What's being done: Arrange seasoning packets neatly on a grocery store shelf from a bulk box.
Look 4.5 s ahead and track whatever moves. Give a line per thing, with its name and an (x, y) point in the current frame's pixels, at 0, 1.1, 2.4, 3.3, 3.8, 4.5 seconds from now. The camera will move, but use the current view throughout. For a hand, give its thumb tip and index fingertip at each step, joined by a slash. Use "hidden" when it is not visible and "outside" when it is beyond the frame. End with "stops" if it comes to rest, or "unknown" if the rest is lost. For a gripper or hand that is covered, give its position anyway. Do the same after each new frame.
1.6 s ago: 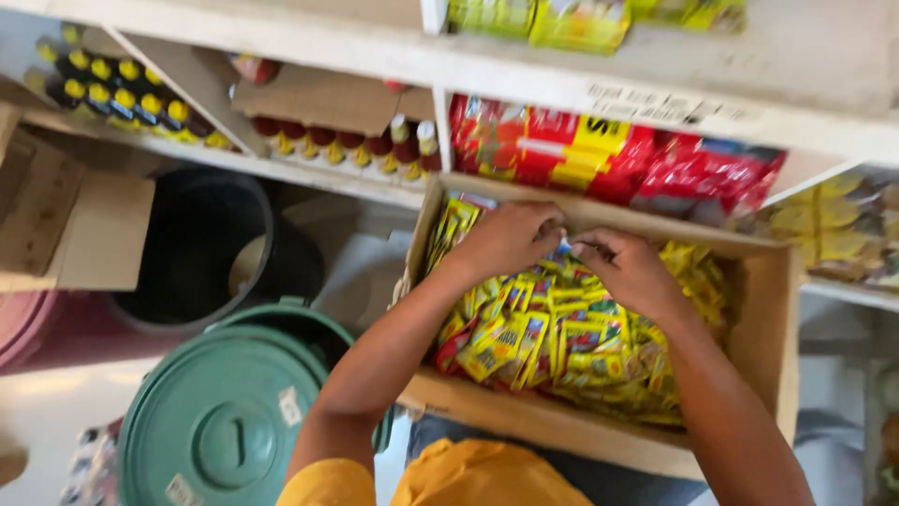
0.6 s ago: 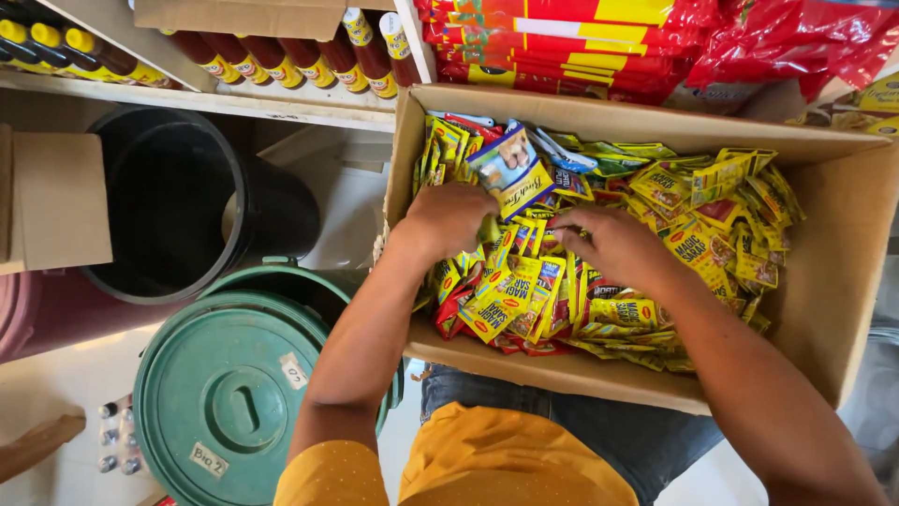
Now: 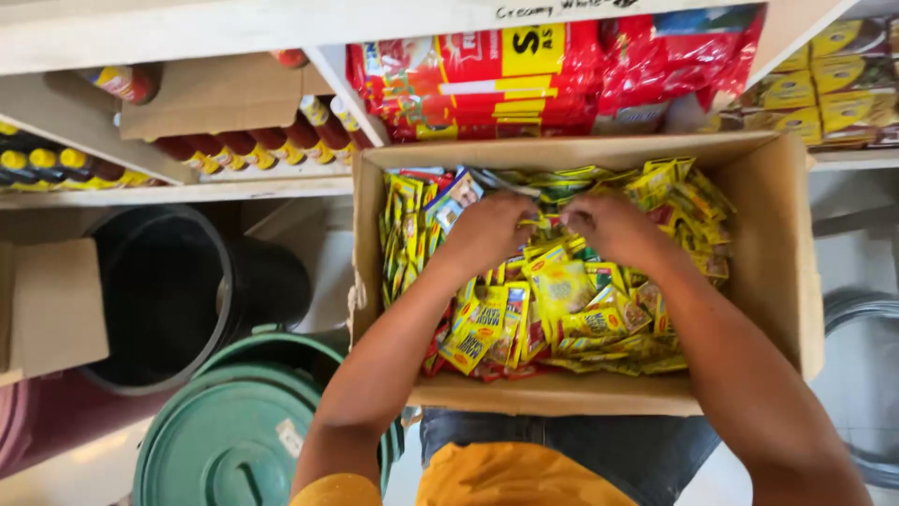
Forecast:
yellow Magic Sarap seasoning packet: (559, 287) (550, 214) (630, 49) outside outside outside
left hand: (531, 244)/(532, 226) (546, 228)/(548, 222) (605, 124)/(600, 71) outside outside outside
right hand: (565, 219)/(568, 214) (557, 219)/(554, 217) (660, 60)/(664, 28) outside outside outside

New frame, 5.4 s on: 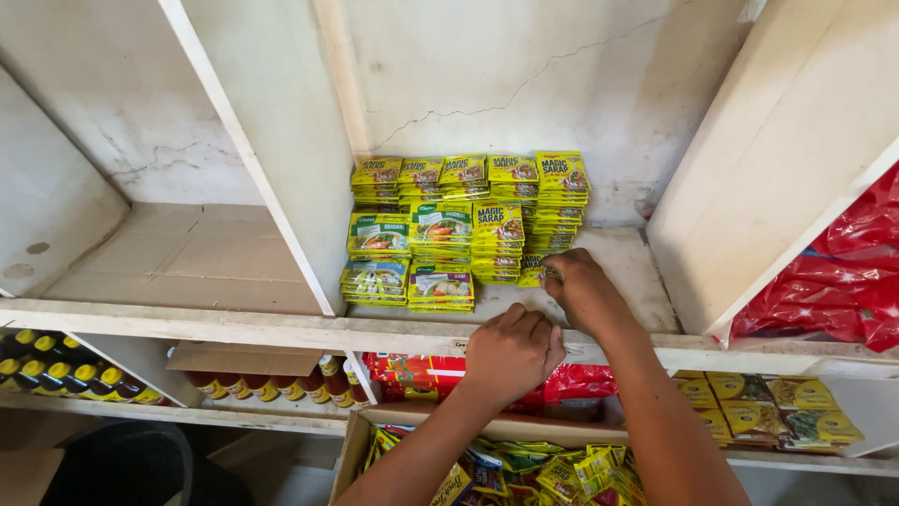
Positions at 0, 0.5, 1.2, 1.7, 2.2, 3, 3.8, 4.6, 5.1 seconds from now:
yellow Magic Sarap seasoning packet: hidden hidden hidden hidden hidden outside (529, 482) (534, 460) (532, 458)
left hand: (558, 331)/(540, 342) (559, 332)/(540, 344) (559, 331)/(540, 344) (561, 331)/(542, 341) (514, 414)/(520, 395) outside (520, 494)/(523, 486) (487, 461)/(489, 448) (514, 488)/(512, 466)
right hand: (546, 281)/(546, 264) (547, 278)/(547, 264) (549, 279)/(546, 264) (550, 278)/(548, 263) (543, 400)/(537, 388) outside/(531, 500) (536, 492)/(544, 498) (550, 471)/(557, 445) (550, 469)/(555, 446)

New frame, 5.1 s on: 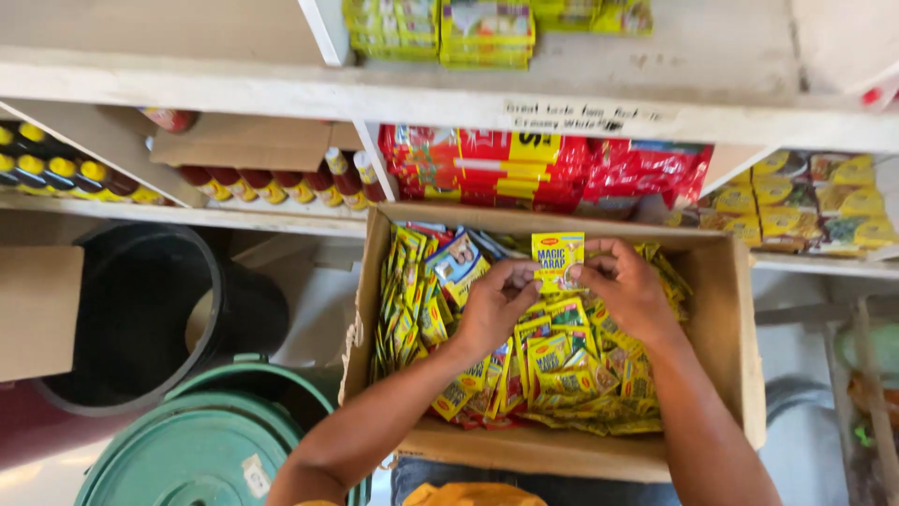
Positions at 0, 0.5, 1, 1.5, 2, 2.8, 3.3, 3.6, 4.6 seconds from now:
yellow Magic Sarap seasoning packet: (558, 263) (600, 193) (652, 17) outside (599, 17) (605, 11) (608, 9) (606, 10) (617, 7)
left hand: (538, 289)/(537, 270) (571, 230)/(574, 201) (611, 61)/(619, 24) (608, 52)/(600, 41) (626, 62)/(604, 73) (626, 73)/(609, 70) (630, 75)/(613, 57) (627, 78)/(612, 64) (623, 99)/(630, 84)
right hand: (575, 273)/(582, 253) (624, 209)/(632, 189) (660, 56)/(665, 20) (639, 8)/outside (606, 26)/(617, 9) (622, 17)/outside (605, 40)/(620, 4) stops

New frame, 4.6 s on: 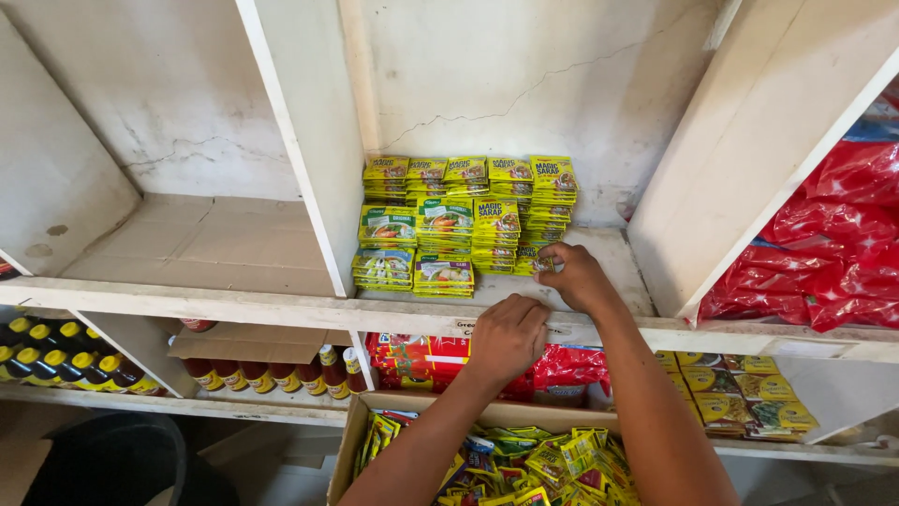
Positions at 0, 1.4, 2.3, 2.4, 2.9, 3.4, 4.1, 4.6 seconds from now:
yellow Magic Sarap seasoning packet: hidden outside (519, 492) (517, 473) (512, 448) (504, 430) (536, 350) (543, 258)
left hand: (543, 324)/(544, 315) (492, 453)/(493, 445) outside/(514, 488) (515, 487)/(512, 473) (510, 458)/(514, 446) (504, 452)/(500, 436) (523, 391)/(519, 366) (521, 290)/(525, 273)
right hand: (535, 277)/(542, 258) (532, 469)/(529, 459) (528, 475)/(529, 472) (524, 462)/(527, 457) (522, 453)/(520, 453) (518, 443)/(522, 422) (557, 359)/(555, 343) (558, 259)/(558, 252)

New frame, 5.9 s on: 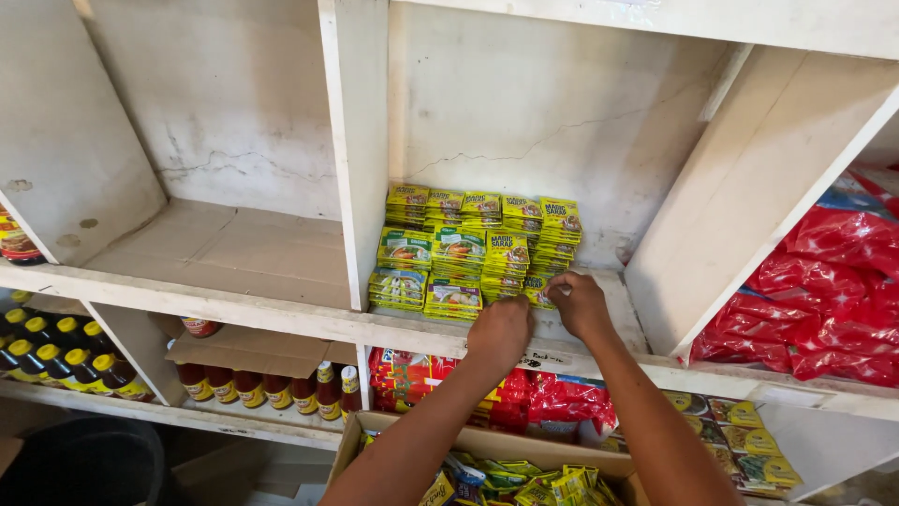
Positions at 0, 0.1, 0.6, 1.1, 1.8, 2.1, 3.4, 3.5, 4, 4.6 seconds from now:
yellow Magic Sarap seasoning packet: outside outside outside outside outside hidden (510, 481) (512, 483) (517, 472) (561, 335)
left hand: (527, 315)/(522, 316) (527, 316)/(522, 317) (532, 315)/(524, 318) (539, 402)/(537, 387) outside outside (513, 491)/(519, 490) (510, 489)/(514, 491) (510, 484)/(496, 467) (541, 346)/(542, 341)
right hand: (548, 292)/(552, 285) (544, 293)/(547, 281) (542, 297)/(542, 287) (551, 392)/(545, 385) outside outside (525, 485)/(519, 492) (526, 486)/(524, 494) (536, 472)/(538, 464) (583, 338)/(578, 331)

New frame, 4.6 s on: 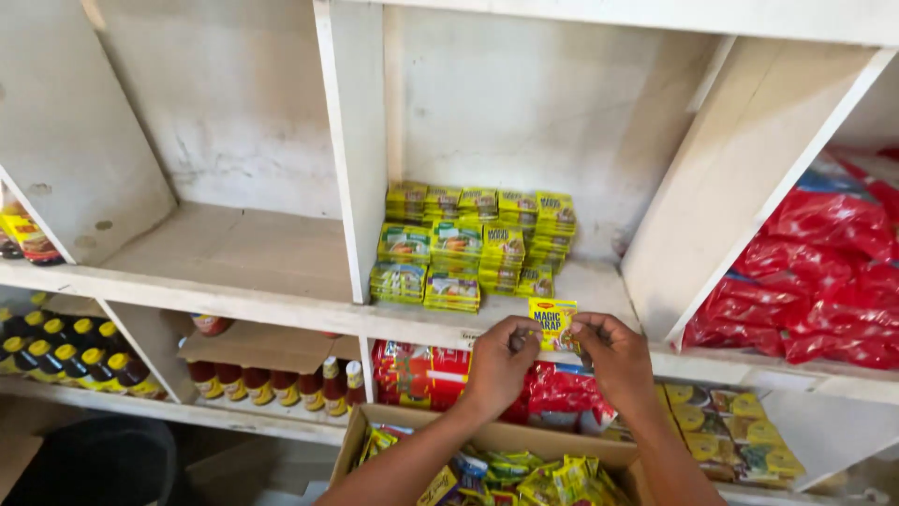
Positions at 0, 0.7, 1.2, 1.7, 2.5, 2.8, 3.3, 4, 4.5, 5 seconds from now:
yellow Magic Sarap seasoning packet: (553, 325) (539, 270) (538, 274) (540, 276) (543, 275) (543, 280) (534, 270) (534, 270) hidden hidden
left hand: (535, 336)/(536, 332) (519, 285)/(519, 276) (518, 285)/(521, 270) (520, 286)/(523, 270) (523, 288)/(526, 270) (523, 291)/(526, 277) (509, 455)/(507, 450) outside/(493, 500) (493, 485)/(491, 484) (480, 466)/(478, 462)
right hand: (576, 327)/(571, 321) (557, 272)/(553, 269) (554, 273)/(551, 271) (544, 294)/(540, 268) (539, 288)/(540, 270) (553, 278)/(552, 262) (523, 448)/(512, 439) outside/(519, 503) outside outside

